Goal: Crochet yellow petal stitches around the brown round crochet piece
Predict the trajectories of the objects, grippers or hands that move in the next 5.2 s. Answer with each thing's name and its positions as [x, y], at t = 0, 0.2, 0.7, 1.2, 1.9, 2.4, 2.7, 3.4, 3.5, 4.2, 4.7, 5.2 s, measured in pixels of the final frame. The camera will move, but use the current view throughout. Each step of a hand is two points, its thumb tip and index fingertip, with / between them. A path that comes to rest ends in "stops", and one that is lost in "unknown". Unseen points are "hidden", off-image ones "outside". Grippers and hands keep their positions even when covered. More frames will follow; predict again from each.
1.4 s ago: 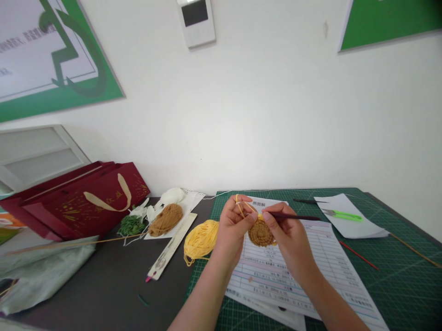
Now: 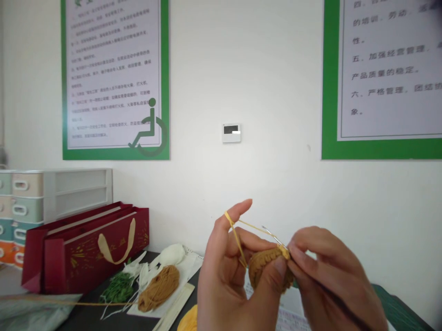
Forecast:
crochet hook with dark handle: [314, 280] [332, 283] [331, 248] [329, 289] [325, 294] [350, 267] [344, 264] [328, 255] [333, 262] [337, 244] [351, 298] [328, 249]
brown round crochet piece with yellow edging: [269, 269] [283, 288] [286, 306] [286, 298] [283, 297] [284, 302] [289, 304] [280, 300] [278, 299] [274, 313] [292, 318] [281, 308]
left hand: [286, 251]/[243, 205] [301, 269]/[259, 206] [307, 305]/[269, 205] [308, 285]/[280, 220] [304, 281]/[281, 220] [302, 288]/[282, 222] [311, 295]/[290, 228] [305, 291]/[270, 271] [306, 290]/[268, 267] outside/[271, 275] outside/[293, 274] [313, 308]/[274, 269]
right hand: [293, 259]/[291, 259] [306, 272]/[307, 269] [338, 245]/[326, 259] [321, 280]/[335, 283] [295, 273]/[302, 267] [326, 257]/[323, 265] unknown

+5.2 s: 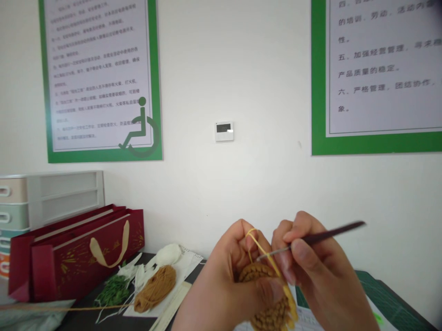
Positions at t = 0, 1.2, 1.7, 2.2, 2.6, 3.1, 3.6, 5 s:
crochet hook with dark handle: [309, 240] [318, 287] [311, 275] [322, 229] [299, 247] [309, 237] [315, 238] [336, 252]
brown round crochet piece with yellow edging: [266, 298] [265, 282] [271, 294] [259, 307] [271, 289] [276, 277] [276, 281] [272, 288]
left hand: [294, 295]/[260, 262] [284, 274]/[265, 261] [299, 284]/[275, 229] [285, 313]/[286, 225] [291, 284]/[278, 219] [280, 244]/[263, 209] [279, 236]/[260, 211] [283, 244]/[265, 219]
right hand: [294, 237]/[292, 249] [284, 271]/[284, 271] [296, 259]/[284, 270] [323, 223]/[315, 239] [280, 243]/[281, 242] [283, 232]/[285, 231] [287, 233]/[284, 233] [309, 243]/[307, 242]

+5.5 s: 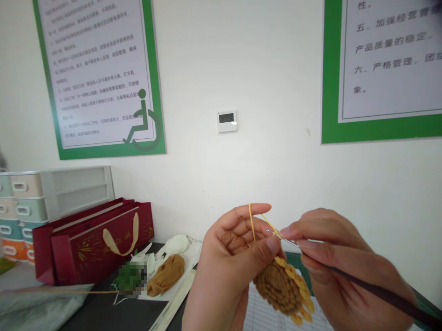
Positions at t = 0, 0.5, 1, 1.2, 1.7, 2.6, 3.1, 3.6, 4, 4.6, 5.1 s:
crochet hook with dark handle: [345, 274] [315, 229] [330, 230] [348, 261] [339, 273] [367, 255] [372, 254] [351, 239] [364, 231] [377, 251] [375, 265]
brown round crochet piece with yellow edging: [282, 287] [286, 282] [282, 286] [284, 286] [283, 291] [284, 286] [289, 290] stops
left hand: [291, 239]/[269, 208] [291, 241]/[265, 209] [287, 244]/[262, 212] [287, 242]/[259, 210] [293, 240]/[262, 208] [285, 235]/[256, 205] [291, 236]/[263, 205] [296, 240]/[268, 207] stops
right hand: [295, 261]/[305, 253] [316, 235]/[305, 237] [333, 235]/[317, 235] [334, 264]/[336, 253] [322, 281]/[332, 267] [351, 248]/[341, 245] [351, 245]/[339, 244] [323, 239]/[319, 236] [346, 234]/[338, 232] [355, 251]/[349, 246] [331, 253]/[338, 255]

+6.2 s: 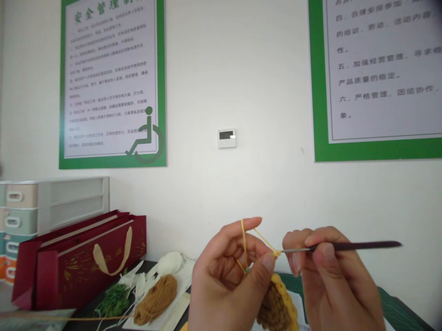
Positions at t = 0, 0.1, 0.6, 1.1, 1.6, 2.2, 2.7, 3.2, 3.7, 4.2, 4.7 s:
crochet hook with dark handle: [336, 246] [311, 239] [313, 255] [326, 288] [325, 251] [341, 244] [344, 282] [317, 298] [323, 242] [295, 245] [308, 295]
brown round crochet piece with yellow edging: [276, 304] [275, 302] [277, 300] [279, 315] [283, 302] [277, 305] [275, 300] [276, 308] [276, 306] [274, 294] [276, 302]
left hand: [278, 251]/[259, 223] [276, 250]/[260, 227] [280, 247]/[256, 222] [290, 270]/[278, 231] [290, 258]/[271, 236] [284, 257]/[267, 233] [279, 253]/[264, 230] [283, 257]/[264, 228] [281, 253]/[269, 233] [282, 247]/[264, 233] [289, 275]/[249, 268]
right hand: [323, 244]/[309, 249] [309, 236]/[297, 254] [290, 252]/[287, 250] [309, 275]/[313, 270] [300, 249]/[293, 249] [326, 250]/[313, 251] [318, 274]/[311, 271] [286, 274]/[283, 284] [319, 238]/[307, 250] [289, 237]/[287, 259] [296, 270]/[309, 279]

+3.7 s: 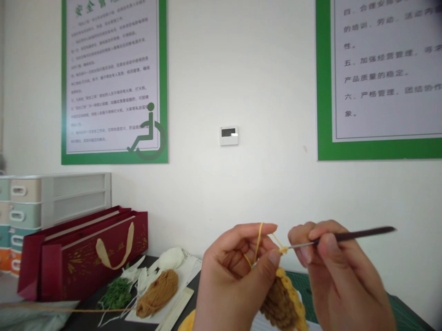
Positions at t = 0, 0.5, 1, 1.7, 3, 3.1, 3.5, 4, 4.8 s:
crochet hook with dark handle: [330, 239] [300, 242] [315, 291] [317, 240] [322, 235] [324, 234] [352, 245] [354, 257] [350, 266]
brown round crochet piece with yellow edging: [282, 302] [280, 289] [282, 297] [281, 316] [282, 298] [280, 299] [279, 299] [280, 300] [278, 297]
left hand: [287, 249]/[274, 229] [288, 243]/[270, 229] [296, 271]/[254, 263] [301, 277]/[255, 277] [297, 259]/[278, 231] [294, 258]/[276, 232] [292, 257]/[275, 233] [292, 257]/[275, 233] [289, 256]/[272, 231]
right hand: [325, 235]/[314, 246] [294, 233]/[292, 256] [302, 266]/[316, 276] [312, 241]/[300, 257] [315, 236]/[305, 239] [316, 237]/[307, 239] [330, 248]/[318, 247] [328, 253]/[320, 251] [318, 259]/[312, 259]

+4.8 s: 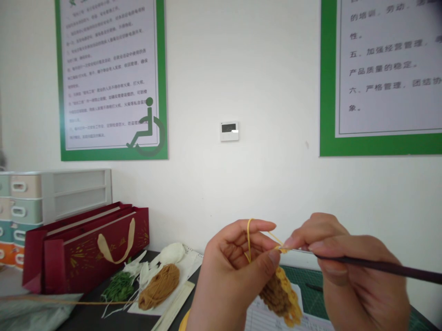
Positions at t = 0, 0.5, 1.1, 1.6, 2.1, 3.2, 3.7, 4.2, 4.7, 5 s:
crochet hook with dark handle: [356, 262] [345, 298] [310, 284] [314, 227] [301, 234] [321, 239] [333, 231] [353, 248] [331, 292] [300, 285]
brown round crochet piece with yellow edging: [279, 293] [285, 296] [274, 284] [273, 276] [276, 275] [279, 271] [281, 265] [276, 270] [280, 278] [267, 260]
left hand: [291, 252]/[274, 227] [296, 255]/[274, 222] [291, 244]/[265, 211] [281, 241]/[270, 222] [283, 239]/[267, 220] [295, 249]/[278, 226] [294, 251]/[278, 234] [291, 251]/[273, 230] [292, 255]/[273, 226] [280, 242]/[265, 215]
right hand: [321, 255]/[316, 255] [307, 271]/[305, 275] [289, 255]/[289, 257] [308, 222]/[296, 241] [292, 226]/[287, 247] [300, 234]/[291, 239] [318, 233]/[307, 236] [327, 245]/[315, 246] [294, 276]/[299, 267] [282, 253]/[274, 262]

